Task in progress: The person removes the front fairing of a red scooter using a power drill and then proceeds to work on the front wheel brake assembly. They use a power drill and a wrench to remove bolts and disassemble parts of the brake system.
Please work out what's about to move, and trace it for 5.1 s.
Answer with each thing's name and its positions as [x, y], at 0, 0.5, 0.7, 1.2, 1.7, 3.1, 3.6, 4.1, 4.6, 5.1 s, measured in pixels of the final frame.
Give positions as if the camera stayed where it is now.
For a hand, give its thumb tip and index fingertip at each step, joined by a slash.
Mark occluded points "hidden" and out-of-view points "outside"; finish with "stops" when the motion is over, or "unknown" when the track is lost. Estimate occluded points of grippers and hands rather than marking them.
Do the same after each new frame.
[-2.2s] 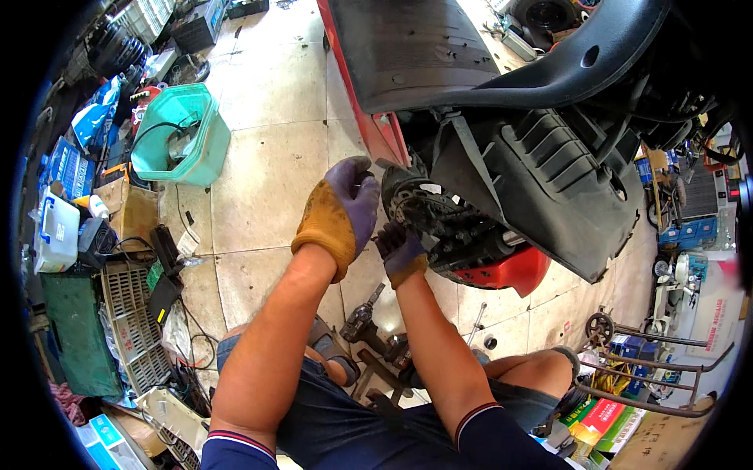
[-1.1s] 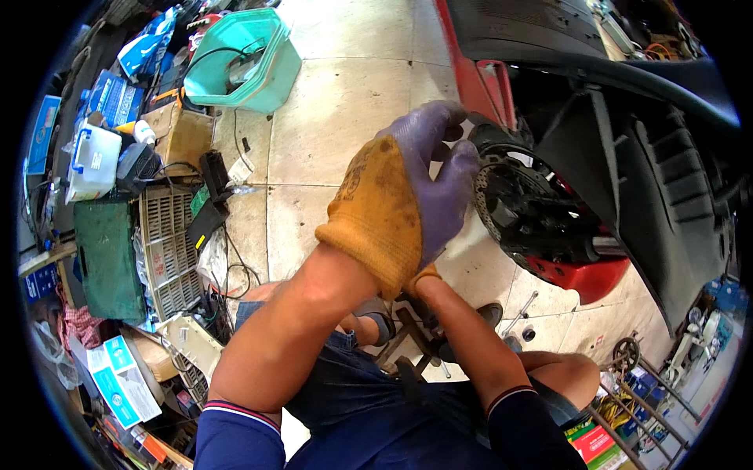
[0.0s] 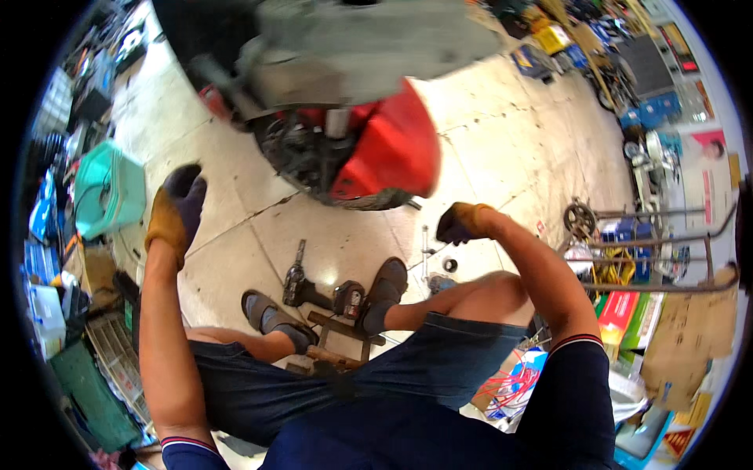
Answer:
left hand: [201, 181]/[197, 171] [211, 256]/[212, 242] [220, 247]/[212, 235] [281, 177]/[261, 171] [309, 157]/[276, 137] [309, 159]/[284, 136] [305, 156]/[285, 134] [302, 161]/[279, 137] [307, 178]/[277, 156] [309, 165]/[301, 160]
right hand: [443, 241]/[441, 242] [461, 277]/[459, 276] [446, 279]/[445, 277] [487, 243]/[493, 234] [429, 201]/[425, 179] [440, 192]/[435, 178] [451, 193]/[449, 178] [450, 194]/[447, 179] [449, 193]/[445, 179] [443, 196]/[439, 185]

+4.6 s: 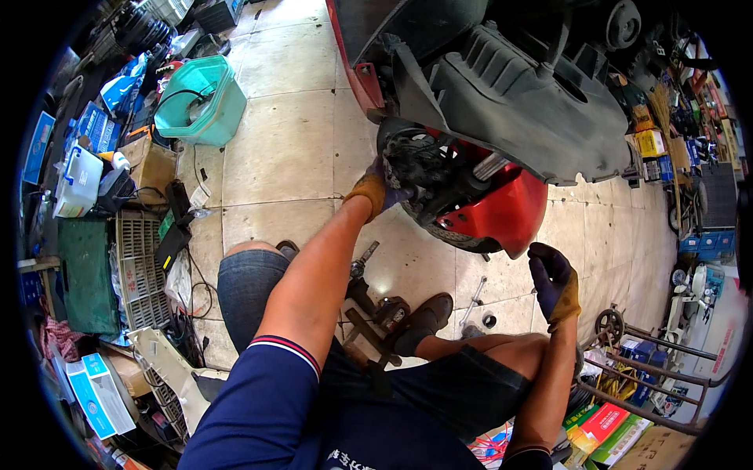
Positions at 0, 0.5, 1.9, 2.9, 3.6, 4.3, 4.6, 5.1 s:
left hand: [413, 189]/[389, 155] [416, 178]/[408, 170] [375, 223]/[378, 215] [405, 183]/[403, 175] stops
right hand: [534, 261]/[535, 248] [527, 262]/[526, 250] [532, 267]/[532, 258] [540, 249]/[541, 242] stops

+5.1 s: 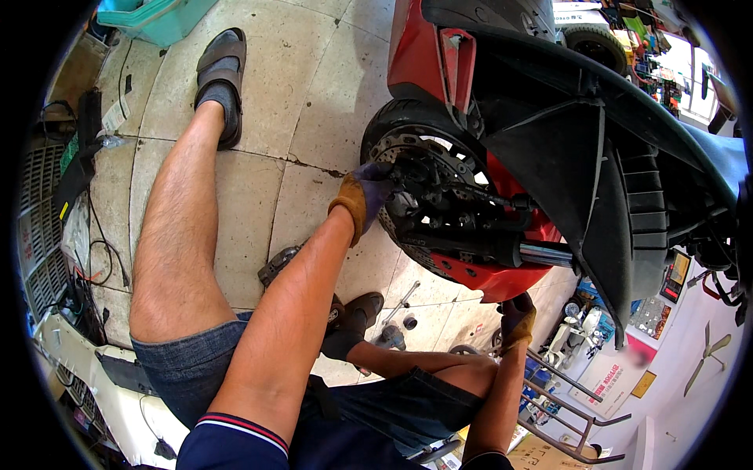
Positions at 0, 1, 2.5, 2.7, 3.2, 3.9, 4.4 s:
left hand: [394, 185]/[394, 168] [398, 184]/[394, 167] [393, 181]/[394, 167] [385, 189]/[383, 173] [317, 254]/[318, 240] [319, 266]/[320, 250] [266, 252]/[275, 238]
right hand: [506, 293]/[506, 285] [506, 292]/[506, 284] [506, 299]/[505, 289] [508, 305]/[510, 293] [525, 325]/[526, 312] [484, 351]/[478, 344] [372, 331]/[370, 331]

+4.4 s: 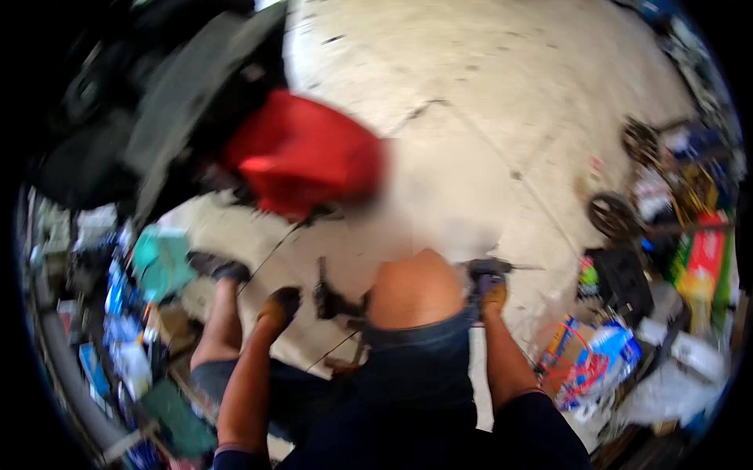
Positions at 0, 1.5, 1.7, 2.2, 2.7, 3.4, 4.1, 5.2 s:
black cordless impact wrench: [334, 303] hidden [307, 321] [299, 292] [298, 292] [297, 298] [296, 301] hidden
teal cordless drill: [485, 274] [427, 284] stops
left hand: [286, 315]/[289, 303] [249, 319]/[250, 307] [259, 304]/[258, 292] [277, 268]/[280, 266] [275, 253]/[273, 251] [276, 258]/[273, 258] [275, 257]/[276, 252] [258, 258]/[259, 252]
right hand: [468, 281]/[471, 282] [325, 322]/[335, 302] [311, 320]/[314, 294] [293, 309]/[295, 280] [285, 298]/[292, 274] [290, 308]/[292, 281] [288, 303]/[291, 281] [294, 292]/[294, 275]

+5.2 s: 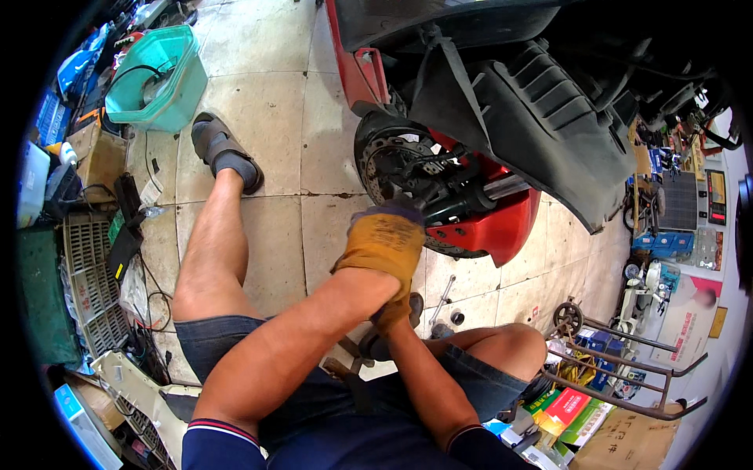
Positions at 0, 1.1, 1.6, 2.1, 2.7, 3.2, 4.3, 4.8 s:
black cordless impact wrench: hidden [379, 285] [328, 301] [327, 298] [340, 311] stops
left hand: [408, 236]/[399, 224] [404, 239]/[384, 223] [341, 173]/[325, 147] [327, 167]/[318, 144] [334, 207]/[326, 191] [377, 192]/[365, 180] [379, 223]/[381, 217] [383, 218]/[388, 208]
right hand: [366, 274]/[364, 252] [342, 284]/[355, 254] [318, 318]/[333, 299] [318, 315]/[330, 300] [353, 295]/[361, 273] [380, 302]/[381, 286] [381, 356]/[371, 322] [380, 354]/[371, 323]

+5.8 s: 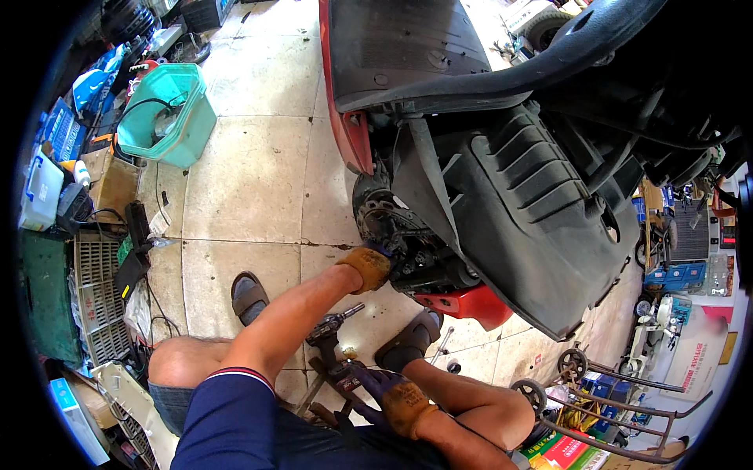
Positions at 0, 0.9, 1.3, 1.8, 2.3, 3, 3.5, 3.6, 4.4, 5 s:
curved dark flat plate: hidden [388, 287] [395, 318] [400, 355] [417, 336] [409, 321] [410, 283] [411, 276] [389, 262] [380, 258]
left hand: [375, 273]/[377, 269] [371, 283]/[388, 272] [367, 325]/[382, 312] [376, 380]/[384, 366] [372, 342]/[374, 330] [363, 322]/[368, 314] [380, 270]/[387, 262] [381, 266]/[389, 256] [376, 260]/[380, 249] [355, 260]/[361, 249]
right hand: [359, 404]/[357, 369] [357, 406]/[356, 371] [369, 393]/[375, 369] [417, 359]/[403, 350] [446, 352]/[434, 346] [452, 348]/[439, 334] [434, 321]/[428, 306] [431, 314]/[425, 299] [399, 300]/[396, 291] [402, 319]/[400, 304]

